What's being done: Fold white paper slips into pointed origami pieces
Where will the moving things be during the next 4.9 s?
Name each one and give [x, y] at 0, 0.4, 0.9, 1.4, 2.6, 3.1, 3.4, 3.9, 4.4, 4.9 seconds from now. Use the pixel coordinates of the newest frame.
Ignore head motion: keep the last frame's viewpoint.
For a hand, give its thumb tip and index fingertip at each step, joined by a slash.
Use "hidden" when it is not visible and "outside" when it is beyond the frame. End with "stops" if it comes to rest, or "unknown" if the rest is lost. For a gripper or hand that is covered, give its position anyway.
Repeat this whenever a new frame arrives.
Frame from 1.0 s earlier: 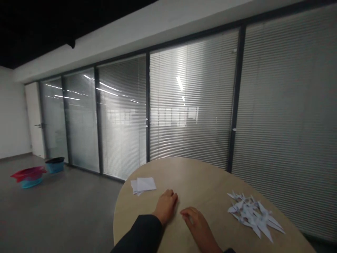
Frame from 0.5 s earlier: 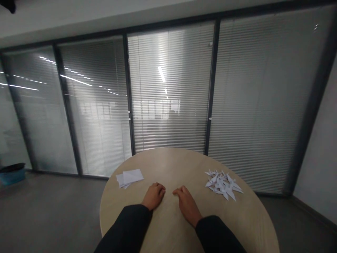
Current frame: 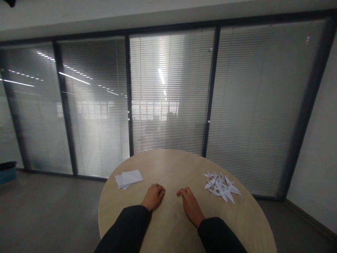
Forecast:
left hand: [164, 192]/[166, 192] [163, 192]/[165, 193] [164, 192]/[164, 184] [162, 192]/[159, 183] [163, 194]/[160, 185] unknown
right hand: [185, 196]/[177, 196] [182, 194]/[177, 195] [185, 193]/[181, 194] [183, 194]/[182, 185] unknown

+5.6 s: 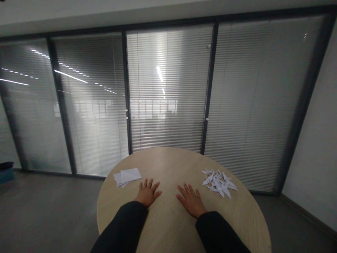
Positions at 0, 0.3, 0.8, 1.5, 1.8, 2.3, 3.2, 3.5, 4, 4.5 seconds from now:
right hand: [177, 195]/[178, 186] [177, 195]/[178, 186] [178, 195]/[178, 186] [178, 195]/[179, 186] [178, 195]/[179, 186] [178, 195]/[178, 186] [184, 189]/[180, 184] stops

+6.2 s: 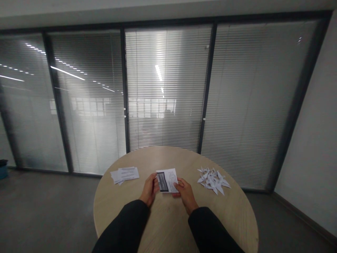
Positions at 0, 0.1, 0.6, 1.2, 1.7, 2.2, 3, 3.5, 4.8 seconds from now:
white printed paper slip: [167, 181] [168, 180] [169, 179] [170, 179] [168, 180] [169, 184] [167, 186] [165, 188] [160, 194]
left hand: [158, 174]/[161, 176] [161, 177]/[163, 174] [168, 183]/[169, 177] [168, 182]/[171, 179] [167, 182]/[168, 180] [170, 186]/[169, 181] [166, 179]/[167, 180] [161, 175]/[162, 174] [161, 174]/[162, 178]
right hand: [174, 183]/[174, 179] [175, 182]/[174, 179] [173, 183]/[172, 182] [170, 186]/[169, 184] [171, 184]/[169, 186] [174, 181]/[173, 182] [172, 182]/[171, 183] [170, 185]/[170, 187] [165, 192]/[164, 195]

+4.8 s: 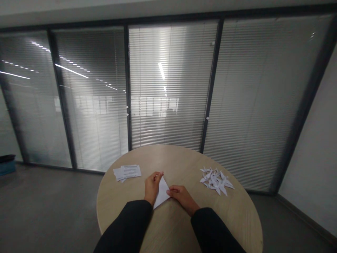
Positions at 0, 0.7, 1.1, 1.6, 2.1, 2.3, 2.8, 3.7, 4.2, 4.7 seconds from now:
white printed paper slip: [162, 193] [167, 185] [168, 184] [170, 182] [172, 180] [173, 180] [175, 177] [174, 177] [175, 176] [171, 179]
left hand: [163, 173]/[164, 176] [167, 177]/[167, 181] [168, 177]/[169, 182] [169, 178]/[168, 186] [170, 179]/[171, 184] [170, 180]/[170, 184] [171, 180]/[170, 183] [168, 177]/[168, 185] [172, 182]/[171, 184] [167, 176]/[168, 177]
right hand: [167, 191]/[166, 194] [171, 185]/[170, 187] [172, 184]/[172, 187] [174, 182]/[173, 184] [176, 180]/[175, 182] [176, 180]/[175, 182] [180, 178]/[179, 181] [180, 178]/[179, 181] [180, 178]/[179, 181] [172, 185]/[171, 188]

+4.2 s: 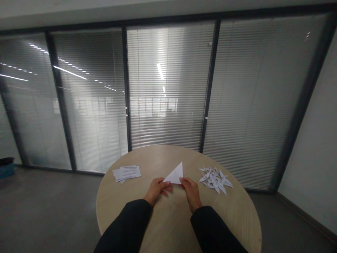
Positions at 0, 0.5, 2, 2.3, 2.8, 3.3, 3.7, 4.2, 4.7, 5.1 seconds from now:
white printed paper slip: [175, 176] [171, 179] [166, 186] [165, 187] [163, 186] [161, 186] [161, 185] [161, 184] [163, 182] [163, 180]
left hand: [171, 182]/[171, 184] [166, 176]/[168, 177] [168, 178]/[166, 182] [165, 176]/[163, 180] [157, 171]/[158, 177] [156, 171]/[156, 175] [154, 170]/[155, 175] [154, 169]/[153, 176] [160, 171]/[161, 175] [165, 177]/[163, 175]
right hand: [180, 177]/[179, 180] [171, 184]/[171, 187] [173, 183]/[172, 185] [174, 184]/[173, 187] [173, 185]/[172, 189] [172, 185]/[173, 193] [173, 185]/[173, 192] [173, 184]/[174, 190] [174, 182]/[175, 188] [174, 181]/[173, 188]

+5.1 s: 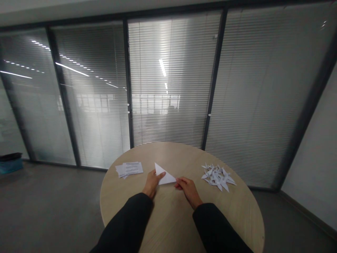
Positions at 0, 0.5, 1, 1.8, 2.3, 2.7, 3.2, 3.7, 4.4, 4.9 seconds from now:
white printed paper slip: [164, 176] [166, 179] [167, 182] [172, 181] [173, 182] [172, 183] [172, 184] [172, 184] [172, 179] [172, 179]
left hand: [166, 173]/[165, 171] [166, 174]/[168, 176] [169, 178]/[171, 180] [176, 185]/[179, 185] [173, 185]/[176, 184] [172, 179]/[172, 172] [172, 177]/[171, 173] [171, 175]/[171, 173] [168, 172]/[168, 172] [167, 171]/[167, 172]
right hand: [176, 178]/[175, 184] [177, 180]/[172, 179] [174, 183]/[170, 180] [176, 178]/[177, 183] [176, 177]/[175, 179] [175, 178]/[174, 181] [174, 178]/[173, 179] [175, 179]/[173, 179] [175, 179]/[174, 178] [176, 178]/[178, 173]

